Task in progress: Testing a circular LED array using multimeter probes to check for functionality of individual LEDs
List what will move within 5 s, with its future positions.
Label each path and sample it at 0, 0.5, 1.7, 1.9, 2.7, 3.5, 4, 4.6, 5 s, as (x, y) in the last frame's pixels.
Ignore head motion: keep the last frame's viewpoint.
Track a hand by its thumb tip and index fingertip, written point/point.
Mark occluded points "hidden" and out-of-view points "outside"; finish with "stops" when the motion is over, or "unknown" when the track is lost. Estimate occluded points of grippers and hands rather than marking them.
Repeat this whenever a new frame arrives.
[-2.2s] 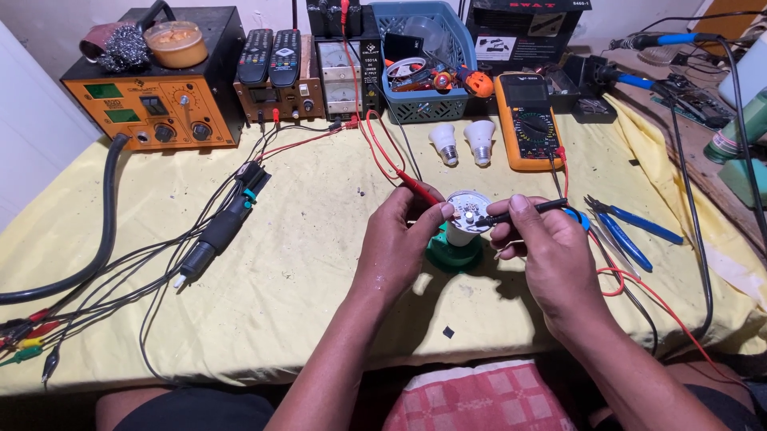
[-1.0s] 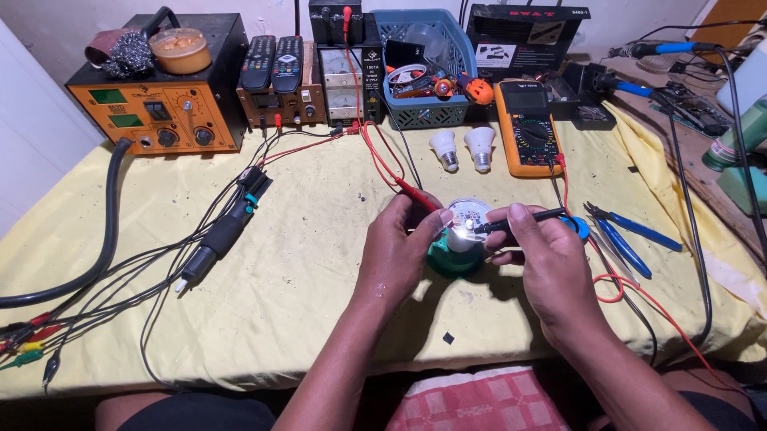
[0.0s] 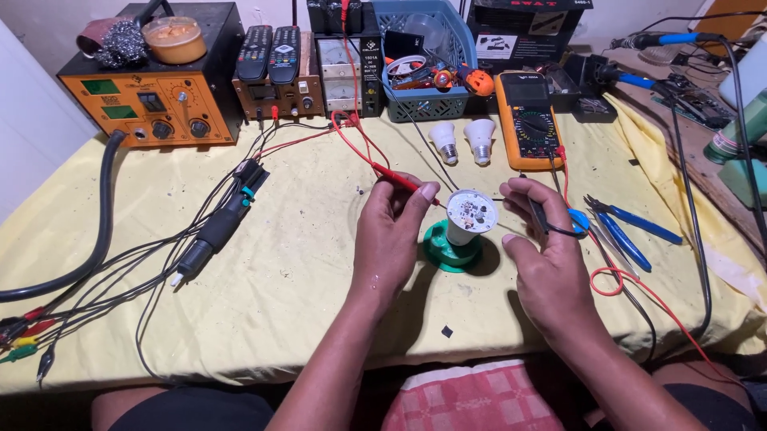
red test probe: (404, 183) (411, 185) (419, 188) (418, 188) (419, 187) (418, 187) (429, 192) (429, 193) (435, 195)
black test probe: (537, 213) (523, 201) (529, 236) (528, 238) (530, 236) (529, 238) (524, 244) (515, 245) (525, 241)
left hand: (433, 185)/(424, 185) (446, 194)/(439, 193) (448, 197)/(445, 200) (448, 198)/(445, 202) (447, 199)/(443, 203) (449, 200)/(446, 205) (458, 206)/(457, 200) stops
right hand: (507, 241)/(510, 180) (499, 226)/(495, 176) (518, 228)/(492, 227) (518, 229)/(492, 227) (520, 228)/(492, 227) (517, 233)/(497, 215) (512, 237)/(490, 229) (502, 242)/(486, 225) (506, 232)/(493, 225)

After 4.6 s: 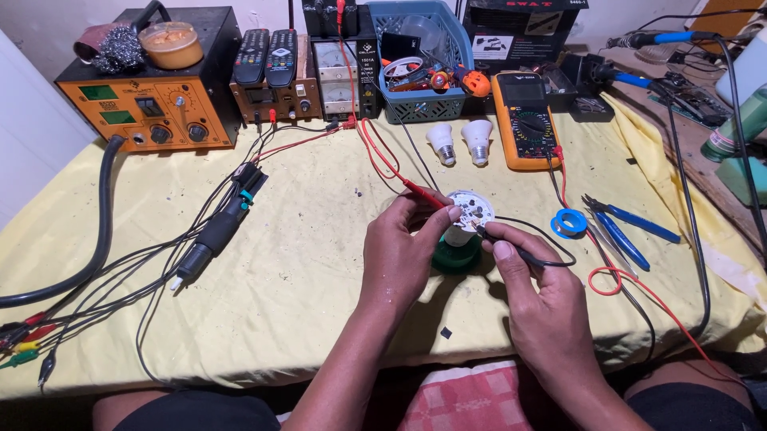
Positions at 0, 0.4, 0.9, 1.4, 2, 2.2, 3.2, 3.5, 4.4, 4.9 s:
red test probe: (427, 195) (432, 197) (439, 198) (439, 200) (445, 199) (445, 200) (443, 197) (441, 194) (447, 167) (499, 189)
black test probe: (513, 247) (522, 243) (526, 242) (526, 242) (521, 231) (522, 225) (528, 224) (529, 224) (517, 127) (491, 116)
left hand: (454, 209)/(453, 204) (460, 211)/(456, 206) (465, 210)/(461, 207) (464, 212)/(460, 209) (465, 212)/(458, 210) (467, 213)/(461, 210) (467, 209)/(461, 208) (465, 206)/(461, 210) (460, 177)/(458, 151) (449, 145)/(447, 138)
right hand: (500, 244)/(483, 227) (503, 234)/(490, 227) (505, 232)/(492, 225) (506, 231)/(491, 226) (501, 226)/(487, 222) (502, 218)/(488, 249) (506, 214)/(490, 225) (507, 214)/(490, 223) (532, 107)/(513, 117) (482, 105)/(473, 122)

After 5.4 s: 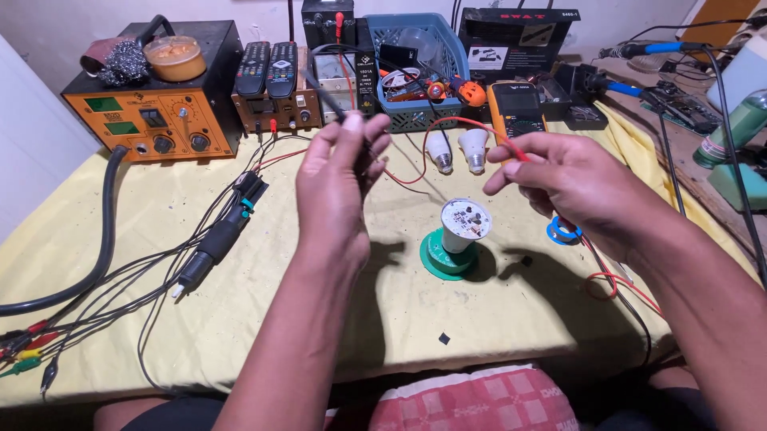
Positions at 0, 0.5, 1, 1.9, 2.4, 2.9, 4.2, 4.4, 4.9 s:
red test probe: (523, 158) (585, 195) (531, 216) (521, 217) (531, 243) (519, 251) stops
black test probe: (339, 114) (271, 131) (411, 204) (432, 216) (437, 220) (436, 222) (444, 219) stops
left hand: (357, 116)/(361, 118) (301, 134)/(302, 146) (445, 207)/(440, 205) (458, 222)/(455, 223) (461, 228)/(460, 221) (459, 231)/(458, 226) (467, 228)/(464, 225) stops
right hand: (505, 170)/(488, 161) (581, 141)/(556, 163) (545, 174)/(516, 203) (529, 212)/(507, 206) (504, 238)/(502, 241) (496, 245)/(489, 243) (490, 242)/(485, 243) stops

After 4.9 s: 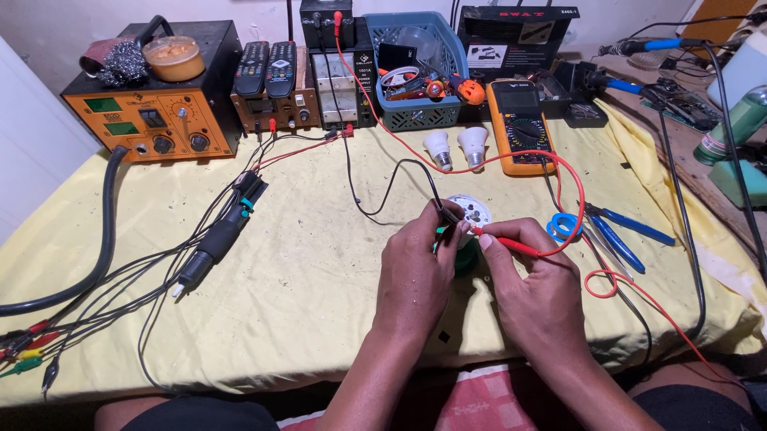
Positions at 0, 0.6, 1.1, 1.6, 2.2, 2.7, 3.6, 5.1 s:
red test probe: (511, 244) (518, 240) (518, 237) (518, 236) (517, 235) (518, 236) (518, 239) (522, 211)
black test probe: (446, 214) (442, 217) (442, 220) (442, 218) (441, 218) (441, 218) (423, 209) (414, 196)
left hand: (462, 224)/(460, 219) (462, 226)/(461, 222) (459, 229)/(459, 220) (462, 226)/(459, 222) (459, 226)/(458, 219) (456, 226)/(458, 217) (449, 214)/(450, 214) (440, 205)/(439, 202)
right hand: (487, 238)/(480, 239) (494, 234)/(488, 234) (492, 231)/(490, 239) (492, 231)/(489, 237) (492, 230)/(488, 239) (491, 229)/(489, 239) (498, 231)/(486, 213) (518, 194)/(487, 209)

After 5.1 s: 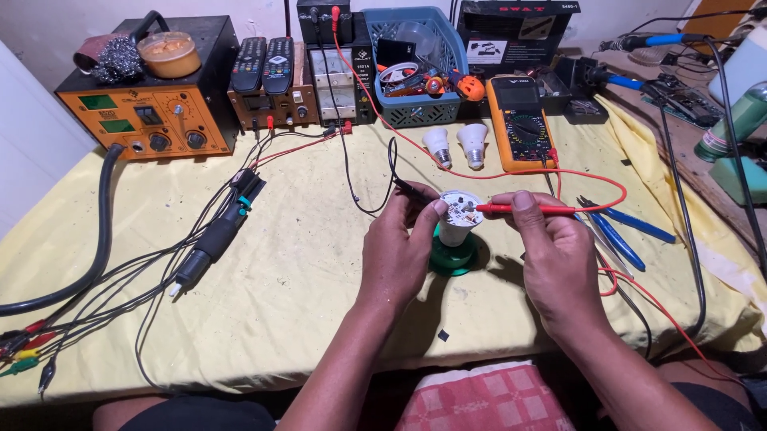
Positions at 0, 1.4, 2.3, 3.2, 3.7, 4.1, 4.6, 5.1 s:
red test probe: (523, 210) (519, 216) (513, 215) (500, 205) (500, 204) (500, 201) stops
right hand: (519, 192)/(487, 207) (516, 201)/(488, 208) (508, 200)/(477, 209) (482, 197)/(468, 202) (483, 196)/(468, 204) (483, 193)/(468, 201) stops

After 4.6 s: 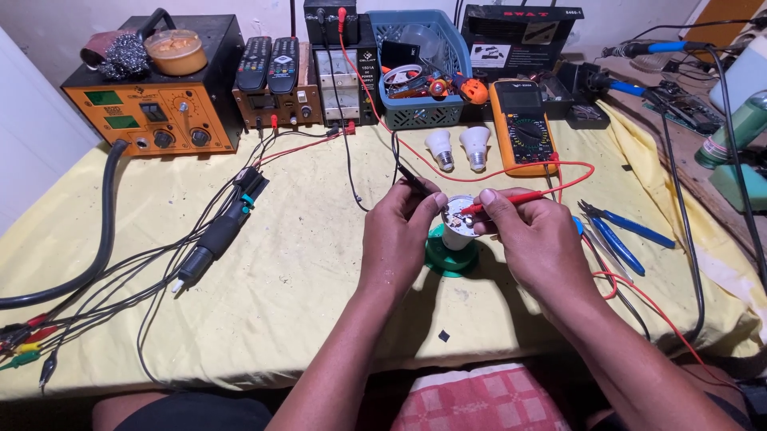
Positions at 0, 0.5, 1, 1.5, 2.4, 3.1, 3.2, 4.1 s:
red test probe: (505, 201) (505, 200) (523, 212) (529, 212) (536, 214) (538, 216) (537, 216) (529, 216)
black test probe: (416, 183) (416, 183) (415, 186) (419, 187) (427, 183) (440, 185) (439, 185) (428, 185)
left hand: (441, 196)/(441, 191) (440, 194)/(440, 189) (439, 198)/(437, 197) (441, 197)/(445, 196) (452, 195)/(453, 193) (469, 197)/(465, 192) (470, 198)/(466, 193) (459, 194)/(455, 188)
right hand: (489, 195)/(471, 204) (489, 192)/(471, 202) (512, 198)/(493, 200) (520, 194)/(500, 193) (534, 197)/(510, 197) (535, 200)/(512, 206) (532, 200)/(511, 208) (514, 201)/(498, 205)

